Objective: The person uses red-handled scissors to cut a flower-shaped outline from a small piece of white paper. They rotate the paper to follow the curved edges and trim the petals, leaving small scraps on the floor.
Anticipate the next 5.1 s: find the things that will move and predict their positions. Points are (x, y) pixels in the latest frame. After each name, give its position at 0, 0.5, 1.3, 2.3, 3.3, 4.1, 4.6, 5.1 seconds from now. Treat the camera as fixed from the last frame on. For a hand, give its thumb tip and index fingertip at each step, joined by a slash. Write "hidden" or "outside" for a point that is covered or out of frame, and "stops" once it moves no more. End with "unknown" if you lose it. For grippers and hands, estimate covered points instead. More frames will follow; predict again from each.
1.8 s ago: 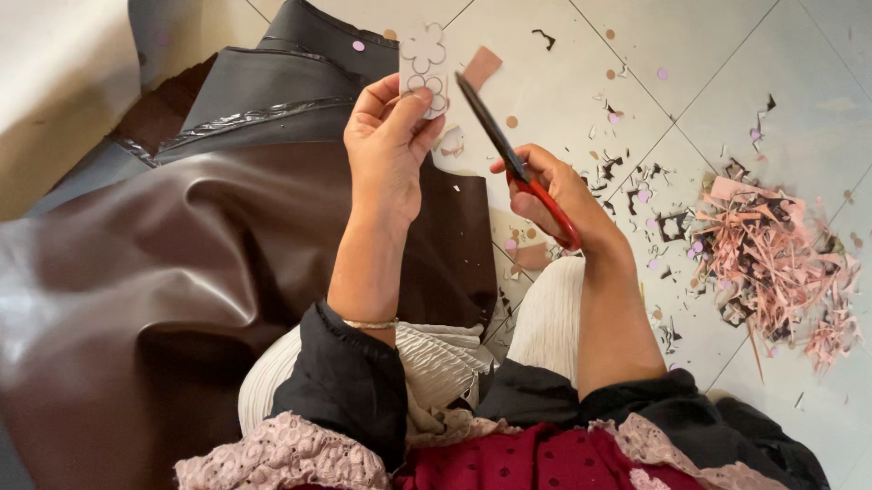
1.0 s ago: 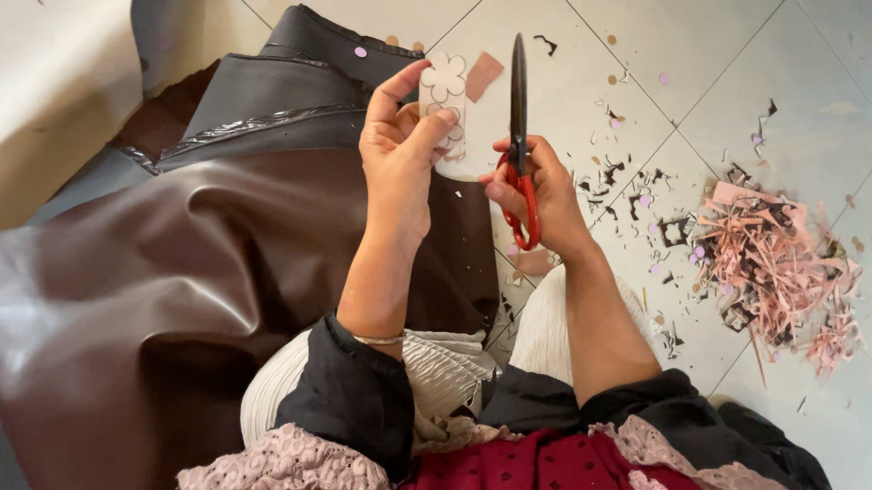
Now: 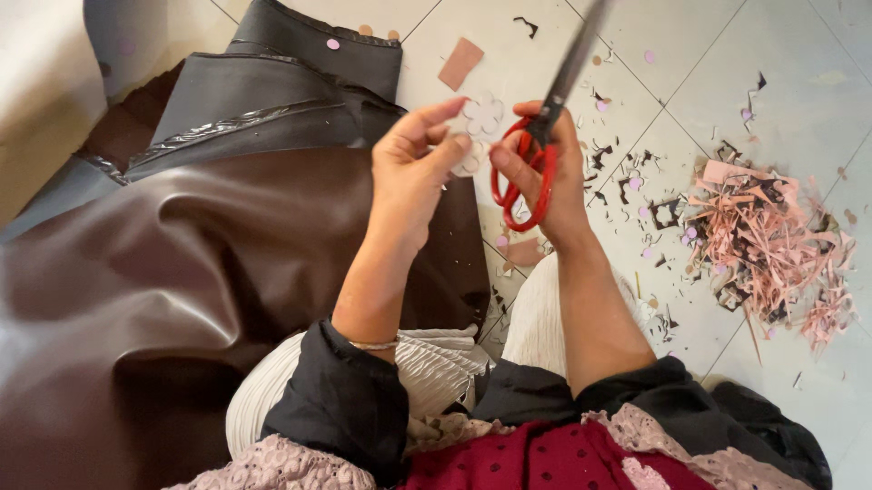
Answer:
red-handled scissors: (548, 117) (515, 157) (512, 172) (515, 177) (513, 182) (509, 184) stops
white paper with flower outline: (470, 143) (425, 108) (435, 115) (438, 122) (437, 125) (434, 132) (432, 136) (435, 143)
left hand: (465, 139)/(464, 101) (413, 99)/(403, 75) (428, 104)/(417, 77) (434, 111)/(421, 81) (433, 117)/(417, 86) (434, 123)/(411, 79) (437, 127)/(411, 77) (443, 136)/(420, 85)
right hand: (493, 152)/(517, 111) (497, 204)/(493, 154) (497, 214)/(492, 176) (494, 214)/(499, 187) (489, 216)/(499, 197) (486, 219)/(494, 197) (486, 223)/(493, 201) (487, 219)/(496, 206)

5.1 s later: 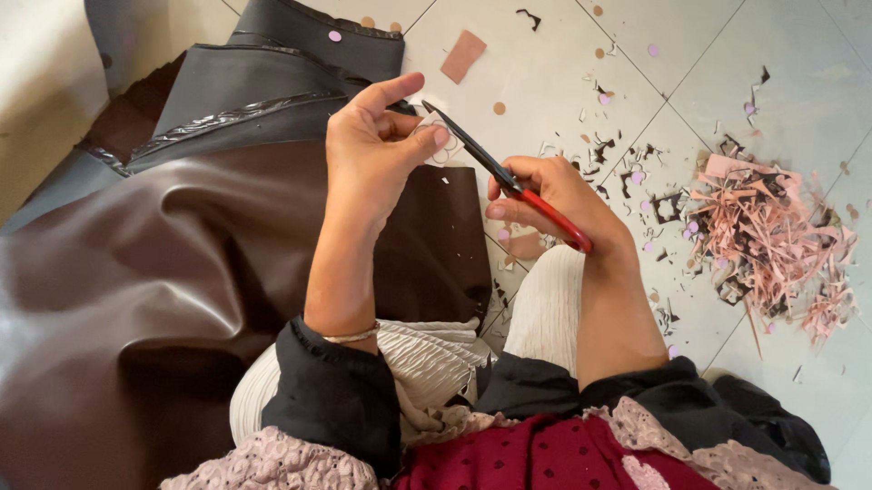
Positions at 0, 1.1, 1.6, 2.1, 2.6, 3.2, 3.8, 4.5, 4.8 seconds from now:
red-handled scissors: (505, 178) (554, 113) (511, 133) (504, 156) (503, 156) (505, 163) (517, 174) stops
white paper with flower outline: (436, 136) (486, 127) (431, 106) (470, 114) (474, 118) (475, 125) (476, 137) stops
left hand: (445, 130)/(421, 78) (499, 144)/(493, 111) (436, 102)/(438, 94) (480, 127)/(462, 96) (486, 131)/(468, 103) (488, 135)/(472, 110) (489, 152)/(462, 121) (483, 148)/(451, 121) (481, 147)/(441, 122)
right hand: (488, 213)/(498, 200) (505, 133)/(525, 101) (498, 156)/(485, 122) (515, 225)/(479, 128) (521, 231)/(478, 126) (518, 226)/(480, 140) (539, 235)/(487, 169) (547, 236)/(495, 183) (533, 239)/(499, 186)

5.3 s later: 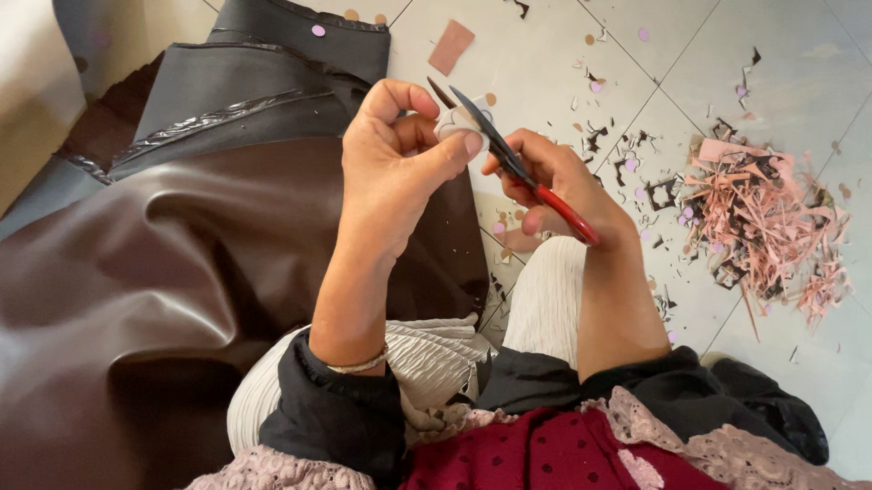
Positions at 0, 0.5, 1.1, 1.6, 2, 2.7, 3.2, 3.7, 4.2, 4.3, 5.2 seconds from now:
red-handled scissors: (511, 162) (501, 161) (495, 152) (492, 157) (492, 159) (511, 159) (528, 135) (563, 111) (542, 111) (529, 119) (487, 159)
white paper with flower outline: (458, 128) (459, 122) (464, 113) (469, 119) (471, 121) (472, 131) (465, 131) (478, 148) (430, 109) (419, 102) (386, 68)
left hand: (470, 132)/(434, 109) (469, 134)/(442, 109) (460, 118)/(452, 116) (468, 125)/(456, 124) (469, 126)/(457, 129) (472, 139)/(459, 132) (466, 139)/(457, 131) (470, 132)/(471, 140) (425, 107)/(430, 94) (422, 107)/(424, 86) (398, 80)/(384, 67)
right hand: (505, 237)/(490, 173) (526, 212)/(476, 166) (526, 196)/(466, 144) (523, 195)/(457, 132) (525, 200)/(457, 139) (547, 203)/(487, 176) (529, 186)/(500, 143) (502, 154)/(522, 108) (517, 163)/(513, 108) (506, 176)/(504, 114) (482, 219)/(469, 164)

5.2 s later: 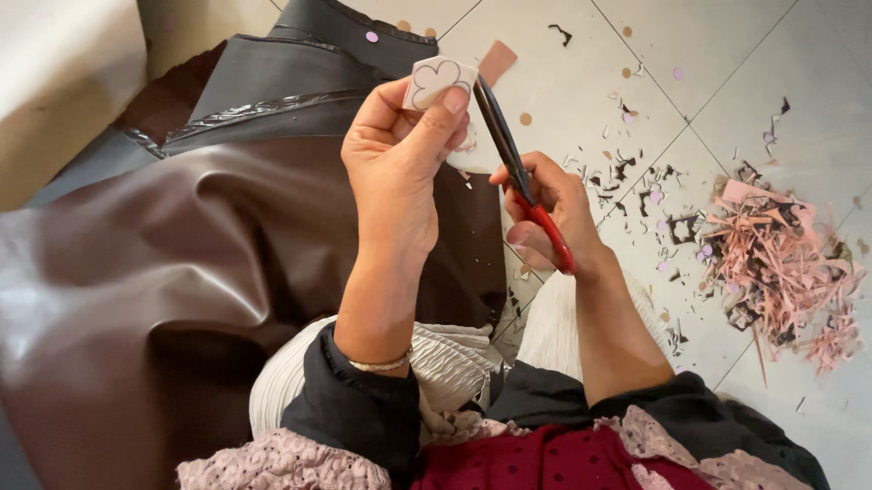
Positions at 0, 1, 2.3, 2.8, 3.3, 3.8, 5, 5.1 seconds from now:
red-handled scissors: (520, 178) (515, 185) (534, 184) (547, 186) stops
white paper with flower outline: (440, 83) (444, 85) (457, 93) (462, 102) (463, 105) (469, 105) (460, 104) (460, 104)
left hand: (450, 96)/(437, 82) (456, 96)/(442, 86) (475, 111)/(460, 90) (483, 119)/(468, 99) (483, 124)/(471, 105) (482, 119)/(469, 101) (474, 115)/(464, 100) (474, 116)/(464, 101)
right hand: (512, 235)/(500, 182) (485, 220)/(495, 188) (509, 229)/(516, 193) (518, 233)/(532, 198) (564, 247)/(529, 205) (570, 242)/(516, 189) (533, 231)/(526, 201) (534, 232)/(528, 203)

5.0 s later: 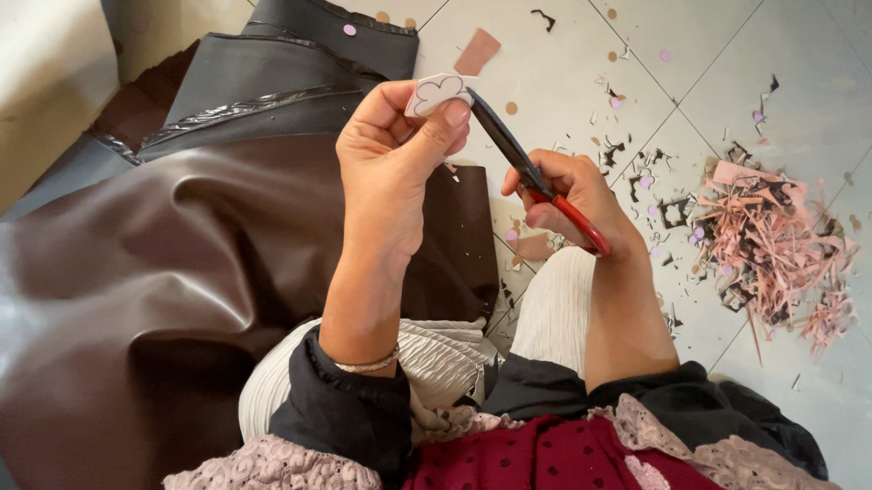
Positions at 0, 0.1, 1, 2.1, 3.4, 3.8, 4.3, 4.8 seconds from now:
red-handled scissors: (533, 177) (533, 177) (543, 186) (580, 143) (580, 114) (574, 121) (507, 166) (506, 168)
white paper with flower outline: (439, 95) (439, 95) (440, 111) (453, 114) (509, 161) (473, 127) (433, 94) (434, 98)
left hand: (454, 106)/(443, 91) (454, 107)/(443, 92) (457, 126)/(450, 107) (453, 108)/(453, 110) (497, 150)/(506, 135) (461, 119)/(459, 105) (419, 84)/(417, 70) (420, 82)/(421, 64)
right hand: (521, 222)/(513, 191) (521, 224)/(516, 193) (539, 240)/(529, 203) (587, 204)/(550, 150) (530, 144)/(550, 106) (528, 156)/(544, 114) (490, 224)/(493, 173) (492, 230)/(492, 172)

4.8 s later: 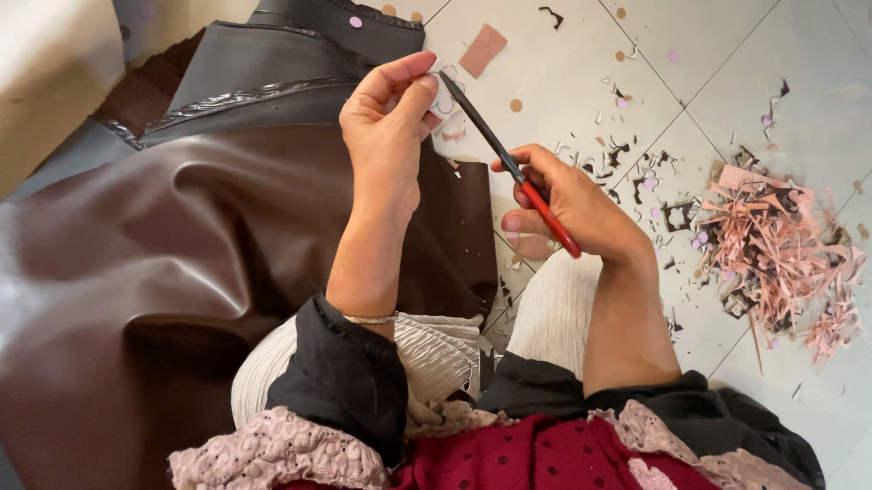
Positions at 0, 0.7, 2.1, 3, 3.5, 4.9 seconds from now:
red-handled scissors: (512, 166) (518, 164) (519, 158) (535, 170) (539, 174) (591, 111)
white paper with flower outline: (441, 94) (441, 93) (451, 111) (456, 123) (455, 128) (512, 143)
left hand: (428, 77)/(429, 60) (429, 71)/(430, 53) (448, 83)/(429, 47) (454, 102)/(433, 58) (453, 108)/(429, 64) (509, 138)/(517, 126)
right hand: (496, 228)/(499, 170) (500, 207)/(500, 166) (494, 195)/(507, 166) (511, 211)/(526, 187) (516, 214)/(531, 194) (533, 139)/(563, 97)

